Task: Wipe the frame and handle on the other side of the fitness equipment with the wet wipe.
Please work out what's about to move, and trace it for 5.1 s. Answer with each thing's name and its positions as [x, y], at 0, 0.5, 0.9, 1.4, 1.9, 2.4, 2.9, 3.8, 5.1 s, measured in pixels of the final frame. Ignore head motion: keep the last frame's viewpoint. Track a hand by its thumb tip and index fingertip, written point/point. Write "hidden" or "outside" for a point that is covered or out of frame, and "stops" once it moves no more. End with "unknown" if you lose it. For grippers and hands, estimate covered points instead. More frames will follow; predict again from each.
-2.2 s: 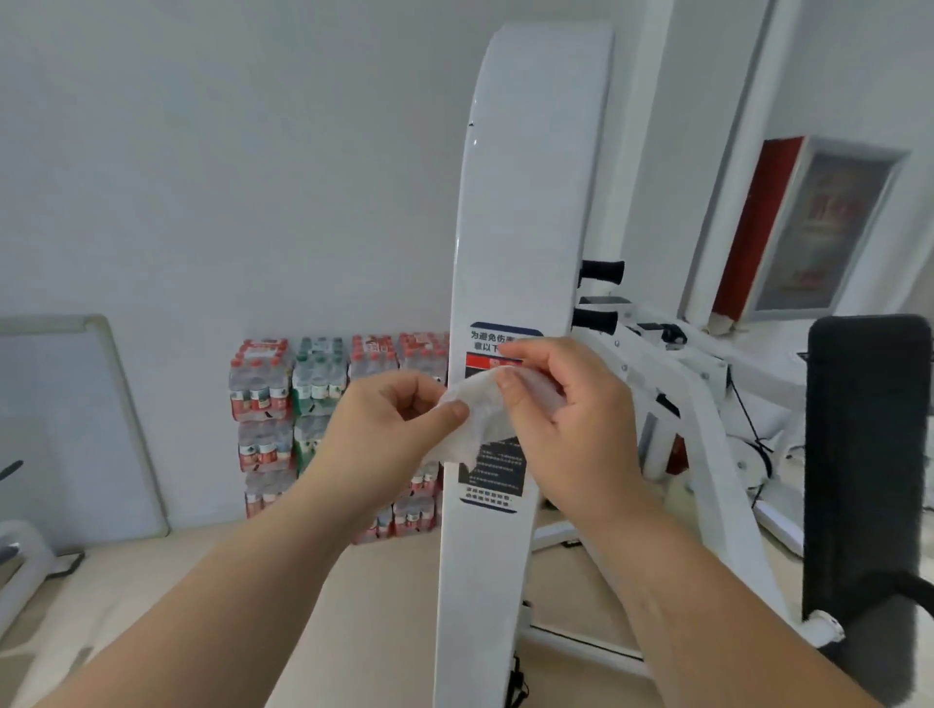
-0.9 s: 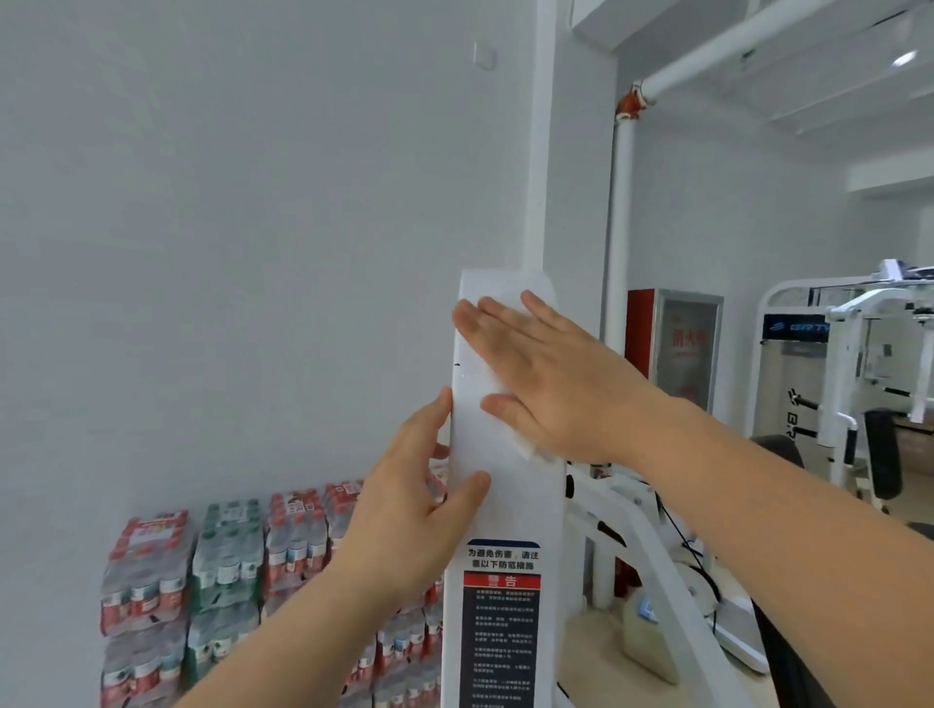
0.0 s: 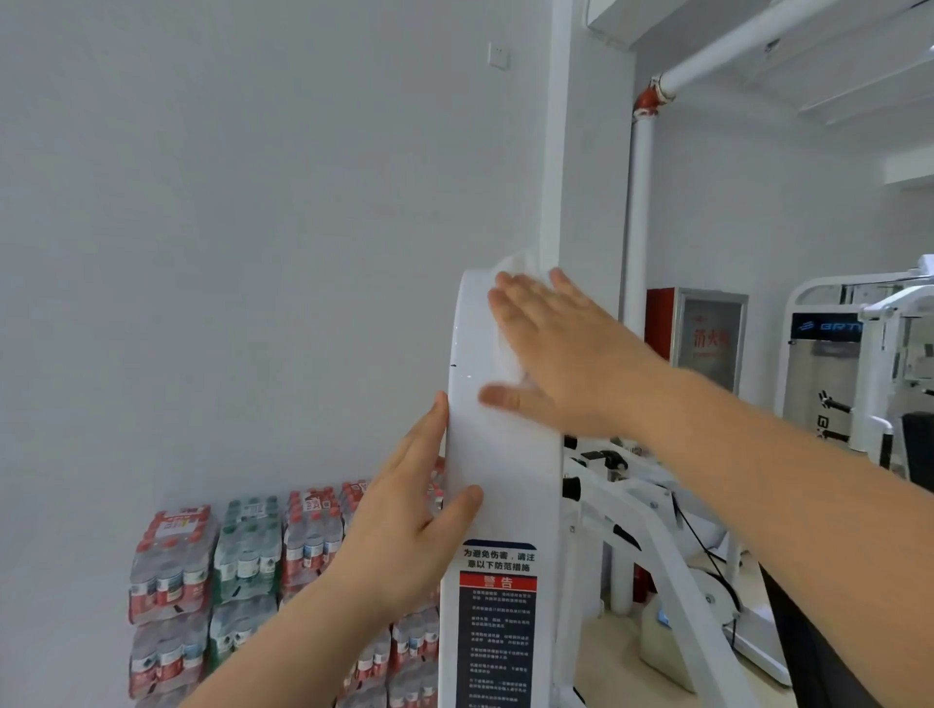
white wet wipe: [514, 272] [503, 336] [564, 309] [605, 346] [607, 361] [608, 309] [579, 336] [594, 296] [542, 328]
left hand: [479, 480]/[447, 383] [464, 501]/[454, 413] [473, 515]/[451, 439] [505, 530]/[453, 452] [529, 533]/[451, 445] [581, 438]/[536, 358] [567, 446]/[554, 352] [564, 453]/[531, 359] [573, 385]/[551, 336]
right hand: [477, 392]/[498, 292] [471, 498]/[475, 373] [491, 413]/[522, 331] [535, 391]/[569, 330] [579, 402]/[567, 342] [595, 390]/[565, 316] [575, 420]/[551, 350] [589, 365]/[551, 302] [523, 318]/[524, 316]

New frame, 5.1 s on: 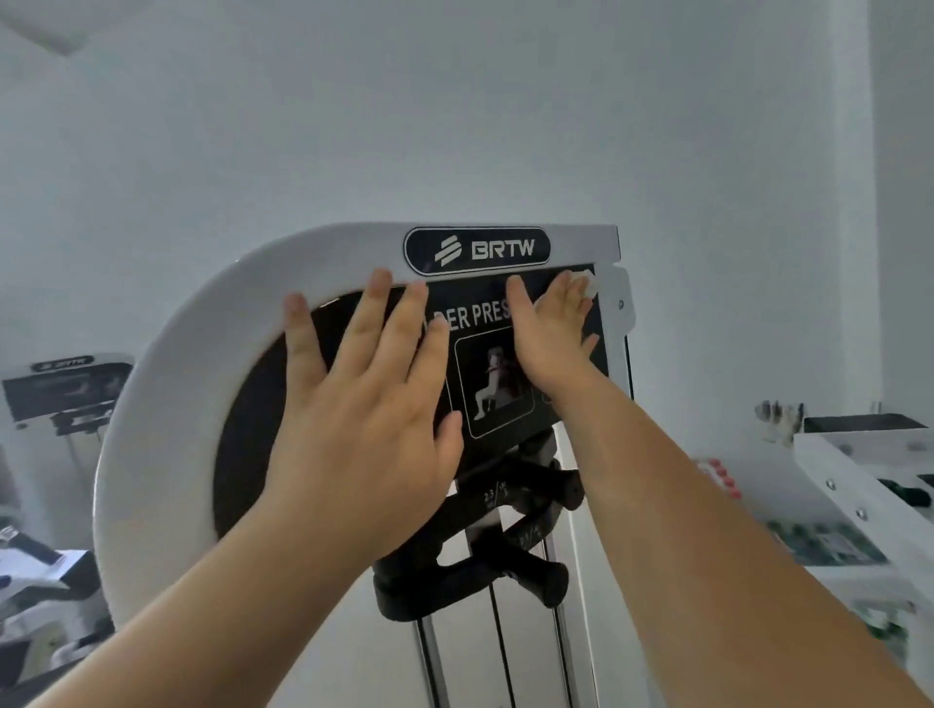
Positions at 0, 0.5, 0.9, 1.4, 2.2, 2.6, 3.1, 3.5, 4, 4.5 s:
white wet wipe: [582, 285] [576, 307] [550, 301] [328, 404] [233, 694] outside outside [189, 652] outside outside
left hand: [447, 410]/[418, 324] [492, 433]/[479, 351] [479, 425]/[476, 370] [169, 573]/[188, 521] outside outside outside outside outside outside
right hand: [511, 282]/[563, 270] [527, 362]/[561, 310] [499, 349]/[533, 293] [229, 534]/[320, 403] outside/[233, 699] outside outside outside/[162, 681] outside outside

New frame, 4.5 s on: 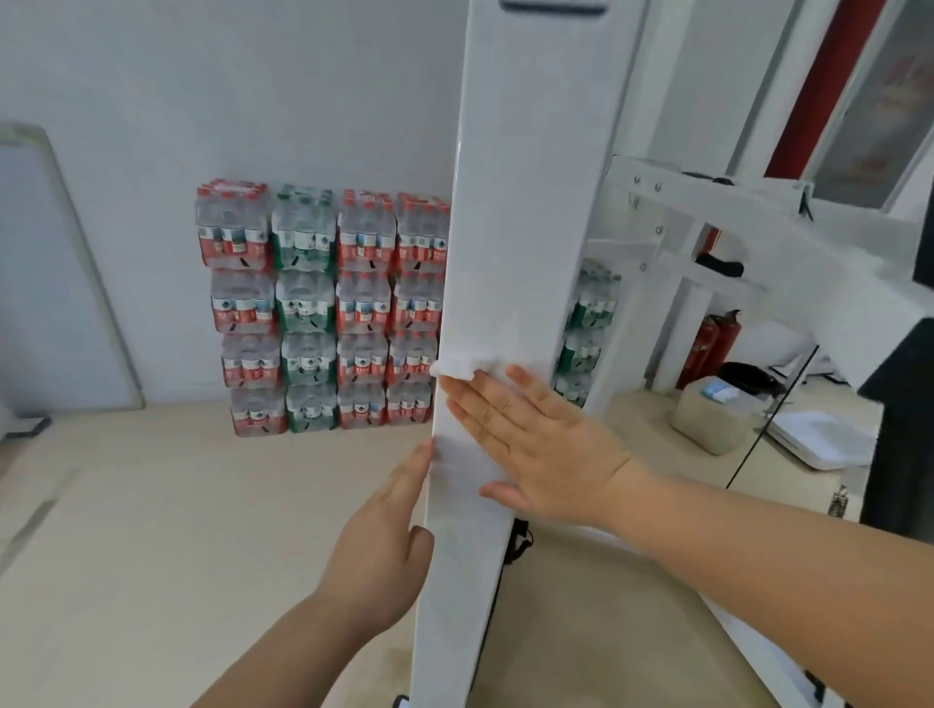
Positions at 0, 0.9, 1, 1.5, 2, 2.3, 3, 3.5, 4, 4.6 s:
white wet wipe: [464, 368] [523, 317] [535, 323] [526, 385] [510, 462] [502, 547] [494, 601] [483, 651] [472, 683] outside
left hand: [413, 525]/[433, 439] [446, 529]/[437, 446] [446, 523]/[438, 444] [443, 521]/[436, 445] [426, 539]/[436, 455] [430, 627]/[449, 544] [395, 706]/[417, 621] [421, 675]/[438, 603] [434, 705]/[446, 652] outside/[434, 675]
right hand: [480, 476]/[454, 385] [466, 404]/[502, 338] [472, 404]/[516, 340] [495, 388]/[570, 332] [487, 476]/[539, 430] [469, 586]/[517, 548] [451, 642]/[498, 603] [451, 677]/[487, 645] [450, 697]/[475, 675] outside/[447, 706]

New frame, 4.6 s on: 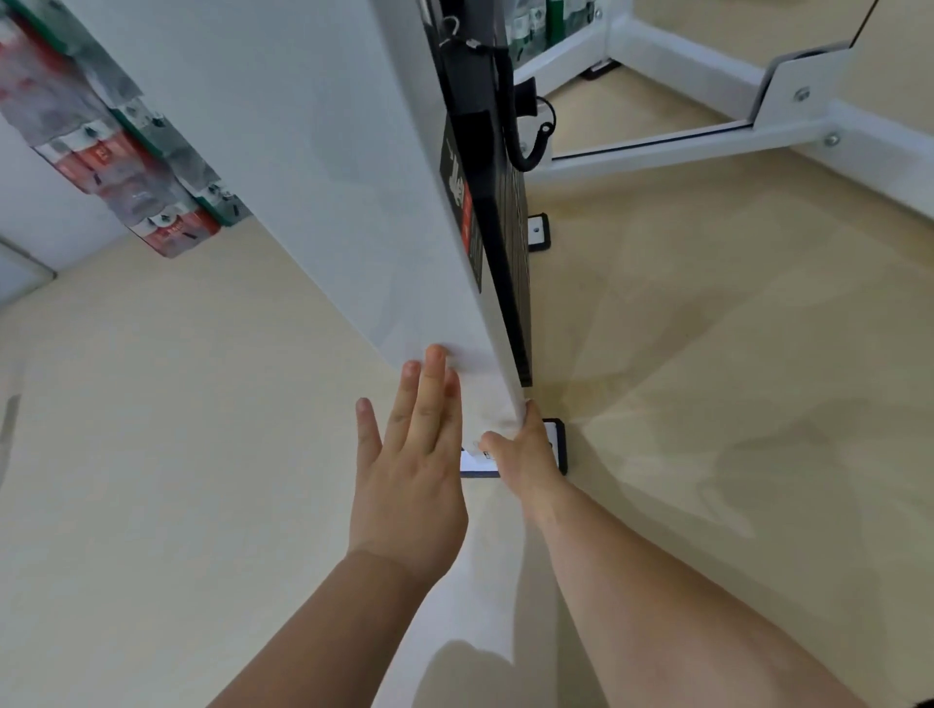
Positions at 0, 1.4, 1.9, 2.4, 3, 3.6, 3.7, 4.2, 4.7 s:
white wet wipe: [506, 428] [282, 25] outside outside [316, 210] [424, 392] [435, 406] [473, 402] [455, 434]
left hand: [424, 466]/[440, 371] [385, 459]/[365, 338] [428, 455]/[390, 340] [410, 461]/[379, 345] [398, 463]/[378, 376] [427, 489]/[445, 413] [435, 499]/[451, 428] [440, 494]/[443, 448] [445, 509]/[450, 468]
right hand: [486, 443]/[504, 410] [393, 232]/[232, 97] [373, 213]/outside [341, 190]/outside [442, 350]/[312, 253] [509, 440]/[436, 415] [516, 448]/[447, 427] [544, 446]/[484, 423] [512, 468]/[460, 445]

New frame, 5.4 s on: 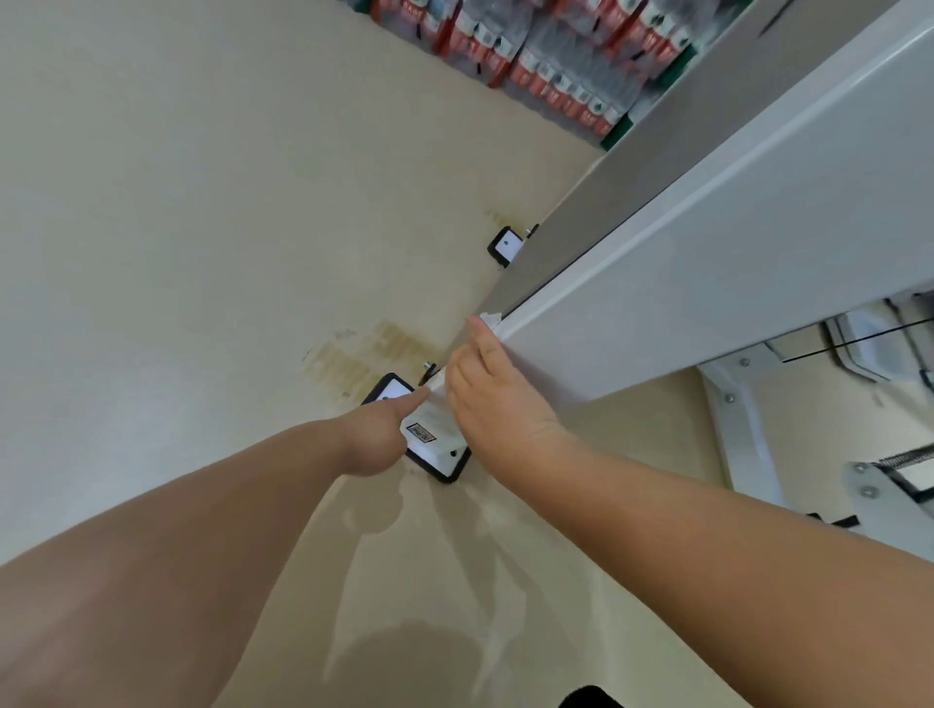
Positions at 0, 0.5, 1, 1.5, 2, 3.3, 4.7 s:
white wet wipe: [486, 323] outside hidden hidden hidden hidden hidden
right hand: [474, 412]/[452, 362] outside unknown

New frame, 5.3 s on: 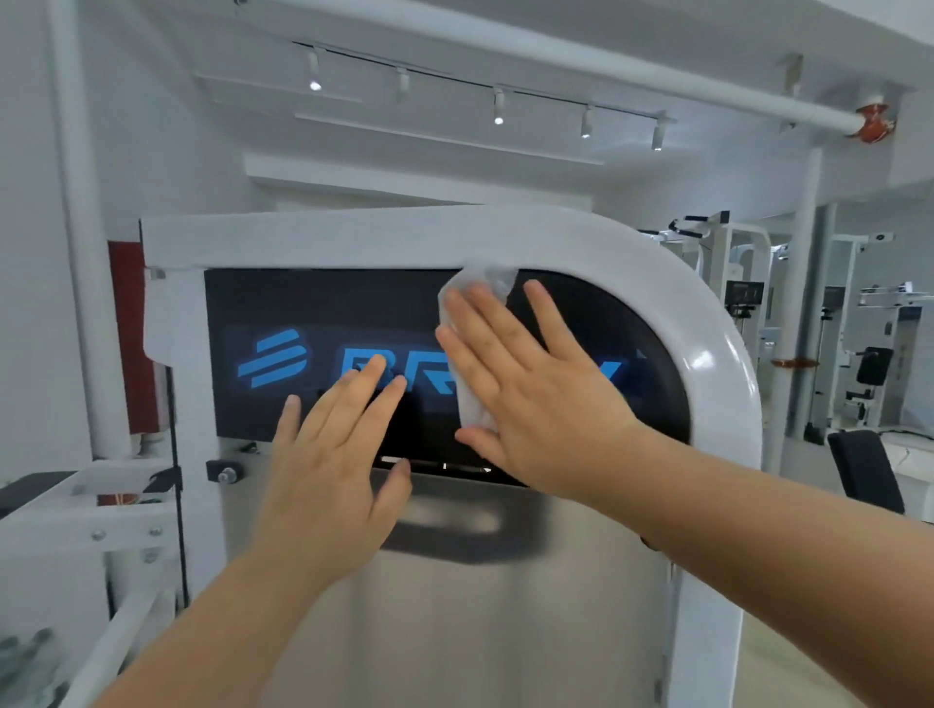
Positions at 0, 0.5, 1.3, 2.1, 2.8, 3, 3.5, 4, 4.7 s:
white wet wipe: [471, 298] [414, 315] [411, 290] [287, 300] [240, 333] [245, 236] [200, 218] [197, 221] [141, 289]
left hand: [401, 462]/[397, 383] [306, 388]/[308, 320] [276, 395]/[284, 326] [233, 409]/[239, 355] [177, 448]/[201, 411] [179, 479]/[198, 426] [184, 485]/[200, 426] [167, 486]/[192, 426] [135, 406]/[143, 343]
right hand: [457, 415]/[451, 306] [377, 431]/[388, 332] [383, 317]/[431, 233] [271, 391]/[269, 318] [228, 432]/[211, 357] [216, 328]/[236, 244] [177, 322]/[176, 233] [158, 283]/[154, 202] [137, 364]/[130, 298]

